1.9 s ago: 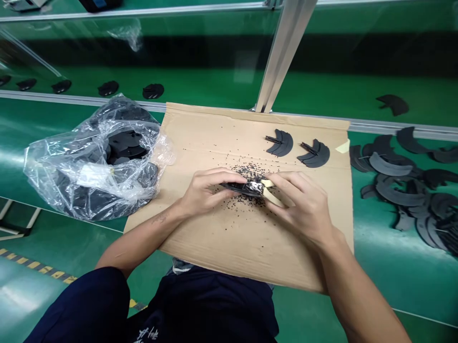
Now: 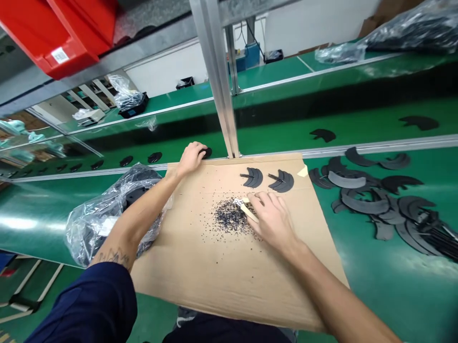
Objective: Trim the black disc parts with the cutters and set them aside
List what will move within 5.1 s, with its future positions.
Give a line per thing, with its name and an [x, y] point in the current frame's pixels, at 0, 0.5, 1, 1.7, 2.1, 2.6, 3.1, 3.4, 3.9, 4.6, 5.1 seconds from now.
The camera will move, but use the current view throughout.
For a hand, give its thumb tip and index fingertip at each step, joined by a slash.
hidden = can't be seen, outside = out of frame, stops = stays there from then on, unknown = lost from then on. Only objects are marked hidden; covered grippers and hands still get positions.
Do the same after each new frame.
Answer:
cream-handled cutters: [245, 208] [244, 209] [245, 218] [246, 217] [276, 197] [253, 199] [254, 201] [248, 209] [244, 211] [242, 224] [242, 226]
black disc assembly: [205, 152] [191, 155] stops
black crescent part with stem: [323, 135] [323, 135] [323, 135] [321, 142] [276, 159] [235, 204] [237, 209] [234, 216] [226, 214] [218, 218] [217, 223]
black round disc: hidden hidden hidden hidden hidden hidden [170, 194] [225, 213] [218, 215] [213, 219] [212, 224]
left hand: [206, 153]/[209, 153] [238, 185]/[237, 187] [314, 151]/[318, 147] [312, 149]/[315, 146] [273, 152]/[268, 153] [163, 193]/[162, 196] [166, 194]/[174, 188] [222, 211]/[227, 200] [222, 211]/[226, 208] [220, 222]/[223, 208] [221, 226]/[222, 216]
right hand: [250, 210]/[246, 195] [249, 215]/[247, 200] [252, 221]/[250, 211] [252, 220]/[251, 210] [265, 198]/[271, 188] [231, 204]/[244, 202] [233, 208]/[243, 204] [227, 216]/[234, 206] [224, 217]/[235, 207] [231, 222]/[229, 221] [230, 225]/[227, 222]

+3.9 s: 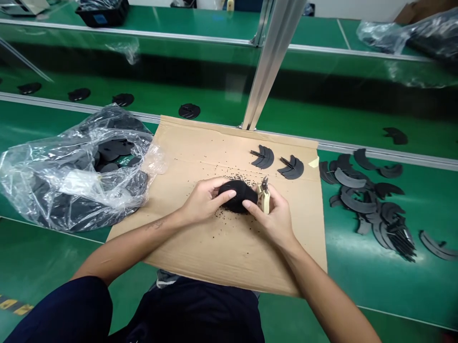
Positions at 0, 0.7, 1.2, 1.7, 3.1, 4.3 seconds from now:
cream-handled cutters: [265, 196] [261, 211] [261, 213] [261, 211] [255, 203] [259, 197]
black crescent part with stem: [245, 197] [240, 202] [238, 207] [236, 205] [232, 201] [236, 196]
black round disc: [231, 194] [228, 199] [226, 205] [225, 203] [224, 201] [228, 195]
left hand: [237, 191]/[240, 187] [238, 205]/[245, 190] [239, 209]/[242, 199] [240, 214]/[242, 197] [235, 206]/[240, 195] [224, 194]/[238, 191]
right hand: [242, 199]/[251, 189] [248, 205]/[247, 204] [245, 208]/[245, 206] [241, 206]/[246, 206] [257, 197]/[249, 197] [258, 195]/[251, 191]

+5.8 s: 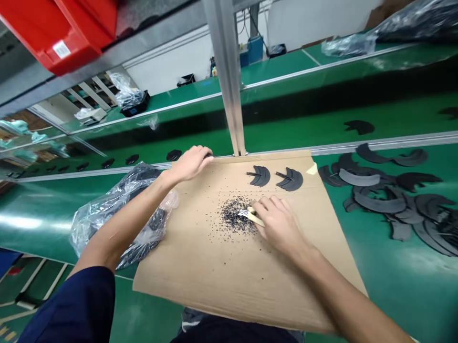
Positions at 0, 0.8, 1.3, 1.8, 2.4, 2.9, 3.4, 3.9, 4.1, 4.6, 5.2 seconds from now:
cream-handled cutters: [252, 215] [259, 209] [260, 205] [261, 205] [256, 211] [252, 214] [252, 217] [253, 225] [253, 228] [252, 230] [253, 222]
black crescent part with stem: [208, 154] [198, 151] stops
black round disc: [205, 154] [195, 152] stops
black crescent part with stem: [260, 176] [259, 176] [249, 207] [248, 208] [244, 220] [245, 223] [244, 223] [241, 223] stops
black round disc: hidden hidden hidden [143, 194] [222, 218] [226, 220] [225, 222] [223, 222] stops
left hand: [211, 158]/[211, 158] [251, 175]/[253, 177] [152, 192]/[153, 193] [140, 192]/[141, 194] [226, 215]/[225, 213] [232, 215]/[234, 204] [231, 215]/[234, 208] [232, 226]/[233, 212] [230, 224]/[232, 210] [228, 224]/[230, 216] [218, 225]/[231, 216]
right hand: [256, 215]/[252, 208] [263, 205]/[256, 197] [241, 205]/[252, 210] [240, 204]/[257, 211] [237, 216]/[237, 209] [233, 218]/[237, 211] [231, 221]/[241, 218] [238, 223]/[238, 221] [240, 224]/[236, 223] [240, 226]/[234, 224] [235, 222]/[236, 220]

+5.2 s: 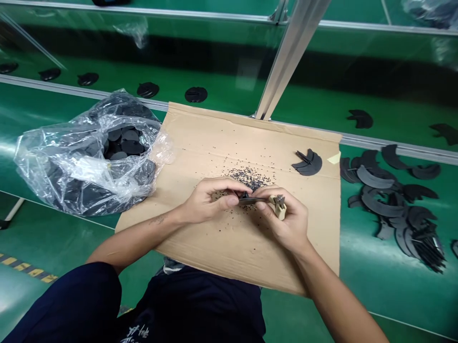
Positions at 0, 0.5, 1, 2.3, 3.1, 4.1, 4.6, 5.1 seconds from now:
cream-handled cutters: [279, 206] [275, 210] [266, 200] [270, 203] [267, 200] [263, 204] [260, 199] [265, 201]
black crescent part with stem: [250, 200] [249, 203] [243, 197] [248, 197] [245, 203] [246, 203] [226, 95] [212, 96]
black round disc: [238, 196] [235, 201] [234, 196] [237, 194] [234, 199] [236, 199] [220, 94] [207, 95]
left hand: [241, 203]/[253, 193] [248, 212]/[255, 195] [243, 201]/[254, 191] [242, 198]/[245, 188] [235, 198]/[245, 195] [238, 206]/[244, 196] [224, 99]/[226, 92] [313, 157]/[313, 157]
right hand: [255, 201]/[256, 198] [254, 204]/[257, 200] [264, 195]/[255, 188] [254, 199]/[254, 196] [268, 193]/[260, 190] [266, 196]/[258, 197] [264, 195]/[259, 193] [272, 196]/[265, 188]

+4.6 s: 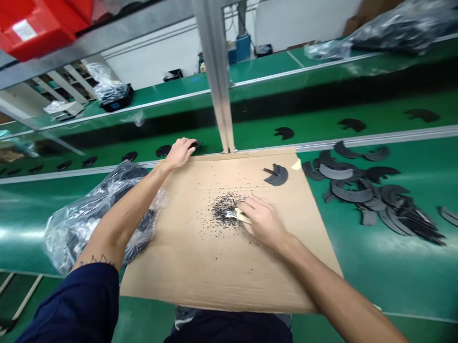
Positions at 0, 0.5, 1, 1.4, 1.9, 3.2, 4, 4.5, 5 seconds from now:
cream-handled cutters: [239, 215] [241, 216] [240, 212] [247, 201] [246, 204] [242, 216] [241, 224] [241, 222] [234, 218]
black crescent part with stem: [194, 145] [184, 148] stops
black round disc: [190, 145] [181, 148] stops
black crescent part with stem: [278, 175] [277, 176] [231, 204] [239, 202] [237, 212] [232, 221] [231, 223] [232, 222] [224, 222]
black round disc: hidden hidden hidden [130, 194] [215, 211] [213, 220] [209, 221] stops
left hand: [193, 148]/[195, 143] [270, 170]/[272, 170] [178, 190]/[177, 196] [129, 193]/[133, 192] [207, 215]/[218, 206] [221, 221]/[224, 210] [217, 223]/[218, 211] stops
right hand: [241, 211]/[237, 211] [244, 209]/[238, 204] [230, 209]/[231, 208] [228, 202]/[238, 205] [226, 210]/[227, 202] [224, 217]/[228, 212] [227, 223]/[223, 221] [225, 221]/[224, 219] [232, 216]/[226, 211]

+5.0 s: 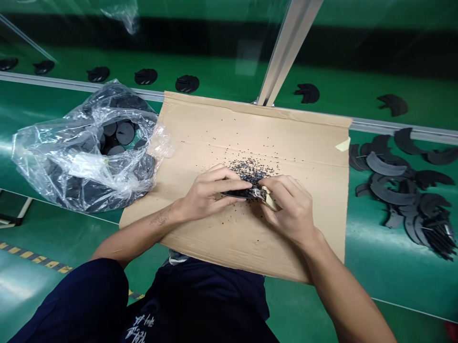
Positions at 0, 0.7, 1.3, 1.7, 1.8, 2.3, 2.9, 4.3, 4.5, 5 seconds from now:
cream-handled cutters: [263, 194] [267, 195] [268, 200] [272, 192] [269, 192] [266, 196] [272, 191] [265, 192] [272, 191] [280, 196]
black crescent part with stem: [243, 193] [242, 195] [243, 194] [246, 193] [247, 196] [247, 200] [245, 192] [206, 81] stops
black round disc: [233, 192] [231, 194] [232, 191] [236, 189] [237, 192] [237, 196] [234, 189] [201, 82] stops
black crescent part with stem: [308, 92] [308, 92] [308, 92] [308, 92] [308, 92] [308, 92] [308, 92] [286, 83] [250, 70] [254, 191]
left hand: [245, 197]/[256, 185] [246, 202]/[255, 190] [240, 190]/[245, 186] [234, 186]/[251, 184] [236, 187]/[251, 186] [241, 194]/[253, 191] [240, 195]/[249, 188] [286, 72]/[281, 68] [247, 66]/[242, 75] [193, 153]/[197, 157]
right hand: [261, 191]/[254, 184] [268, 185]/[261, 185] [257, 192]/[253, 191] [271, 186]/[262, 183] [272, 184]/[263, 180] [269, 185]/[262, 180] [277, 182]/[269, 181] [273, 190]/[268, 185] [277, 186]/[270, 173] [257, 188]/[260, 186]

